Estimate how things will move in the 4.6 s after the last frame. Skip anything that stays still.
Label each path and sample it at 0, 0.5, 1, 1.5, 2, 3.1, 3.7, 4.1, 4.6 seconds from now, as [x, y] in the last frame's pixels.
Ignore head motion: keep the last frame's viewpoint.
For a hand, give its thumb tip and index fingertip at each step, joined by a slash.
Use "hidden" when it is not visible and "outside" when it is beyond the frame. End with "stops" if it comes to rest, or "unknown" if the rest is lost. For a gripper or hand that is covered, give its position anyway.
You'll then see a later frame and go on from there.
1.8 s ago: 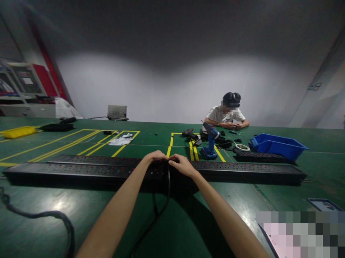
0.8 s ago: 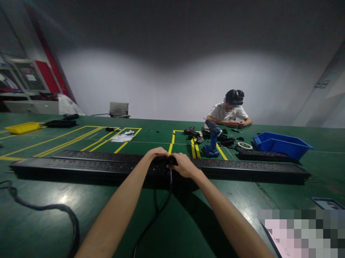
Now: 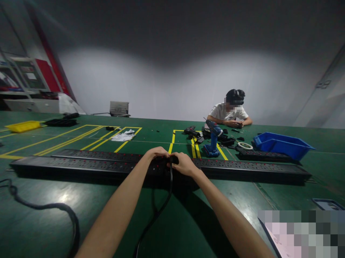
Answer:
right hand: [171, 164]/[170, 157] [170, 160]/[170, 157] [171, 159]/[170, 156] [171, 159]/[170, 157] [173, 159]/[170, 156] [170, 154]/[174, 154] [169, 157]/[172, 160] [175, 159]/[174, 158] [174, 162]/[172, 156]

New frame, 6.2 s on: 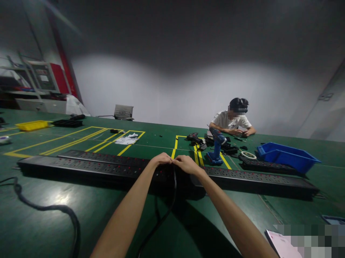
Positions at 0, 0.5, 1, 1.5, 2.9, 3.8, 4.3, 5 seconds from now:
right hand: [175, 161]/[175, 163] [173, 164]/[174, 164] [179, 172]/[174, 162] [177, 170]/[176, 165] [177, 172]/[173, 162] [178, 168]/[173, 162] stops

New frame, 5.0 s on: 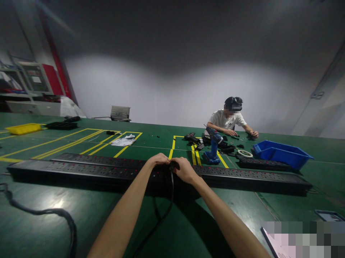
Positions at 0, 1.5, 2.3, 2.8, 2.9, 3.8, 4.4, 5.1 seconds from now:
black power plug with cord: [173, 166] [175, 184] [167, 196] [174, 198] stops
left hand: [167, 163]/[170, 164] [172, 164]/[172, 163] [173, 164]/[173, 164] [172, 163]/[171, 163] [172, 163]/[171, 163] [172, 163]/[170, 164] [166, 163]/[165, 163] [165, 162]/[163, 163]
right hand: [174, 168]/[170, 161] [185, 182]/[170, 184] [173, 200]/[163, 200] [179, 188]/[170, 187] [189, 172]/[182, 170] [209, 161]/[212, 165] [205, 161]/[207, 164] [204, 160]/[207, 163]

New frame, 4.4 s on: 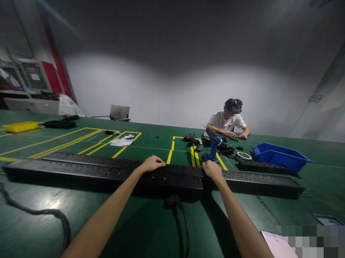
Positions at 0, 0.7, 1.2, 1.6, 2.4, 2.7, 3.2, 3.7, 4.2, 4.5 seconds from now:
black power plug with cord: [173, 200] [173, 200] [173, 200] [173, 200] [171, 191] [178, 165] [176, 160] [170, 163] stops
left hand: [165, 164]/[165, 164] [164, 163]/[162, 164] [164, 163]/[163, 164] [164, 163]/[163, 164] [164, 163]/[163, 164] [164, 163]/[165, 162] [178, 166]/[183, 156] [175, 167]/[176, 161] stops
right hand: [204, 162]/[206, 166] [204, 162]/[206, 165] [201, 157]/[203, 162] [186, 191]/[191, 194] [178, 201]/[177, 192] [180, 168]/[182, 164] [179, 164]/[182, 161] [190, 153]/[188, 159] [191, 156]/[190, 161] [190, 157]/[189, 162]

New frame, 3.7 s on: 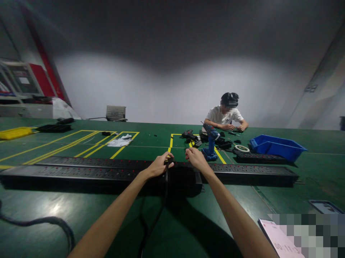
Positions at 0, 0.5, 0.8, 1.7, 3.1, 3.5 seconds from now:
right hand: [187, 149]/[186, 155] [189, 151]/[188, 157] [188, 153]/[187, 158] [183, 155]/[182, 160] [163, 145]/[165, 153] [164, 146]/[166, 155]

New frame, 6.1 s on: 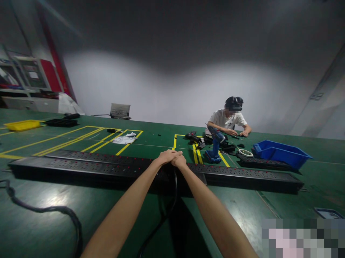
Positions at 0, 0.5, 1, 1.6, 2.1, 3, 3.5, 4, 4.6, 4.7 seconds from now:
left hand: [182, 153]/[179, 155] [179, 151]/[177, 153] [174, 161]/[171, 162] [174, 161]/[172, 162] [175, 163]/[174, 163] [175, 161]/[176, 162] stops
right hand: [171, 160]/[173, 155] [173, 155]/[171, 155] [186, 160]/[188, 164] [180, 161]/[185, 165] [180, 164]/[184, 165] [182, 162]/[186, 165] stops

